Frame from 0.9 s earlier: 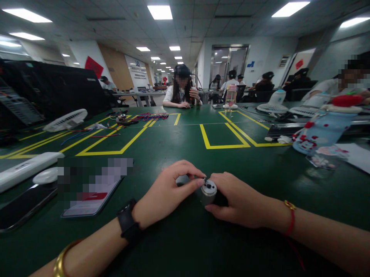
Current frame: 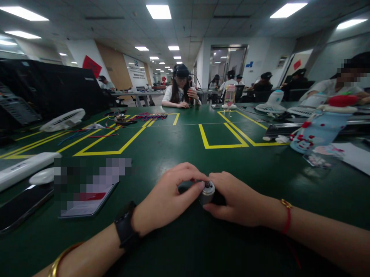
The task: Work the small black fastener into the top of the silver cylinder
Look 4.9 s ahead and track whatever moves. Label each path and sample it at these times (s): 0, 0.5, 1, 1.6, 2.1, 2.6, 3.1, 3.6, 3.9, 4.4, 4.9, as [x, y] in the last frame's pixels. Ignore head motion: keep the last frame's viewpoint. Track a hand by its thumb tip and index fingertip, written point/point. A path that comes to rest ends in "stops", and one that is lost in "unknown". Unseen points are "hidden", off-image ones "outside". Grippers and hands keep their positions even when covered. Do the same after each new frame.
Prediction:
small black fastener: [207, 184] [207, 185] [207, 185] [207, 185] [207, 185] [207, 185] [209, 184] [196, 184] [195, 198] stops
left hand: [203, 183]/[212, 183] [195, 184]/[212, 185] [186, 177]/[196, 180] [187, 178]/[194, 180] [187, 178]/[195, 182] [196, 176]/[204, 172] [206, 182]/[211, 184] [195, 184]/[198, 185] [196, 199]/[197, 199] [189, 176]/[194, 179] [181, 168]/[187, 161]

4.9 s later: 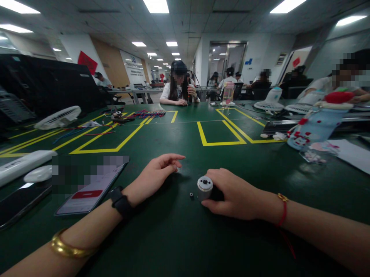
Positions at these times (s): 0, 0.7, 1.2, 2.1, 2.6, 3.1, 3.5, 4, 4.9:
small black fastener: [191, 195] [191, 195] [197, 174] [204, 180] stops
left hand: [179, 165]/[185, 158] [187, 189]/[194, 184] [194, 176]/[200, 173] [200, 180]/[212, 176] [197, 181]/[208, 181] [189, 167]/[194, 167] [184, 163]/[189, 163] [186, 165]/[191, 166] [195, 172]/[204, 176]

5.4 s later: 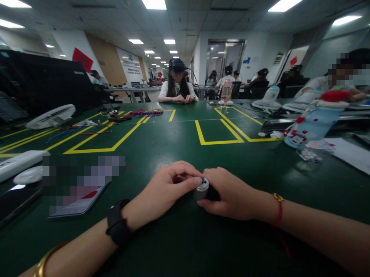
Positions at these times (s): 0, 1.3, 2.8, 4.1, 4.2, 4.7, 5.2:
small black fastener: [202, 180] [188, 193] stops
left hand: [201, 180]/[204, 181] [188, 196]/[193, 196] [187, 175]/[192, 178] stops

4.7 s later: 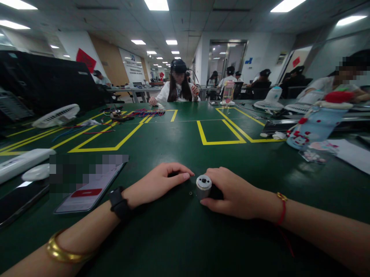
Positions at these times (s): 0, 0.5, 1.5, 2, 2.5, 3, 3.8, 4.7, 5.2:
small black fastener: [191, 193] [191, 193] [191, 193] [192, 192] [192, 191] [193, 186] [204, 177] stops
left hand: [190, 175]/[195, 177] [190, 176]/[195, 177] [191, 197]/[195, 191] [192, 194]/[194, 192] [192, 196]/[195, 191] [191, 187]/[194, 187] [200, 177]/[205, 175] [198, 173]/[206, 181] [195, 171]/[205, 179]

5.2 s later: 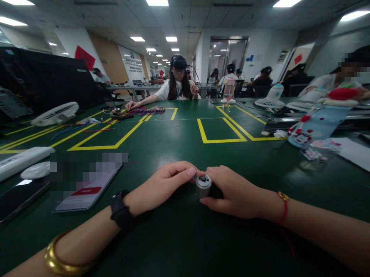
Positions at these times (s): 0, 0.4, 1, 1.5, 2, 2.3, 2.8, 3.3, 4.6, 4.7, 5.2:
small black fastener: [203, 178] [204, 178] [204, 178] [204, 177] [204, 175] [196, 173] [192, 191] [190, 191] [190, 191] [190, 191] [193, 188]
left hand: [195, 169]/[205, 178] [183, 158]/[190, 162] [190, 165]/[195, 168] [203, 177]/[208, 178] [201, 173]/[205, 175] [194, 173]/[197, 174] [193, 193]/[194, 192] [190, 176]/[193, 181] [187, 185]/[193, 180] [188, 195]/[194, 185] [192, 189]/[193, 187]

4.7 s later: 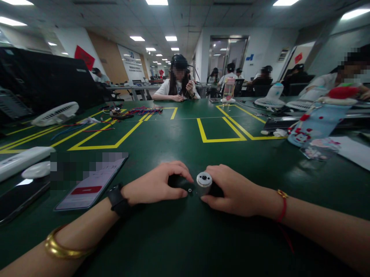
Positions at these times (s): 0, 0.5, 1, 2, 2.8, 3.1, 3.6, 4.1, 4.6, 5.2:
small black fastener: [190, 190] [192, 187] [205, 169] [204, 177] [204, 177] [204, 178] [204, 176] [204, 176] [204, 176] [188, 182]
left hand: [188, 194]/[194, 184] [192, 187]/[193, 186] [202, 171]/[207, 168] [201, 177]/[209, 177] [195, 178]/[208, 177] [194, 173]/[208, 176] [183, 156]/[190, 161] [179, 153]/[184, 156] [205, 177]/[208, 177] [188, 181]/[191, 183]
right hand: [206, 199]/[207, 189] [205, 199]/[207, 189] [204, 199]/[203, 186] [204, 199]/[202, 186] [205, 200]/[208, 189] [204, 200]/[208, 189] [205, 200]/[206, 188] [203, 202]/[199, 182] [203, 197]/[202, 185] [204, 198]/[202, 184]

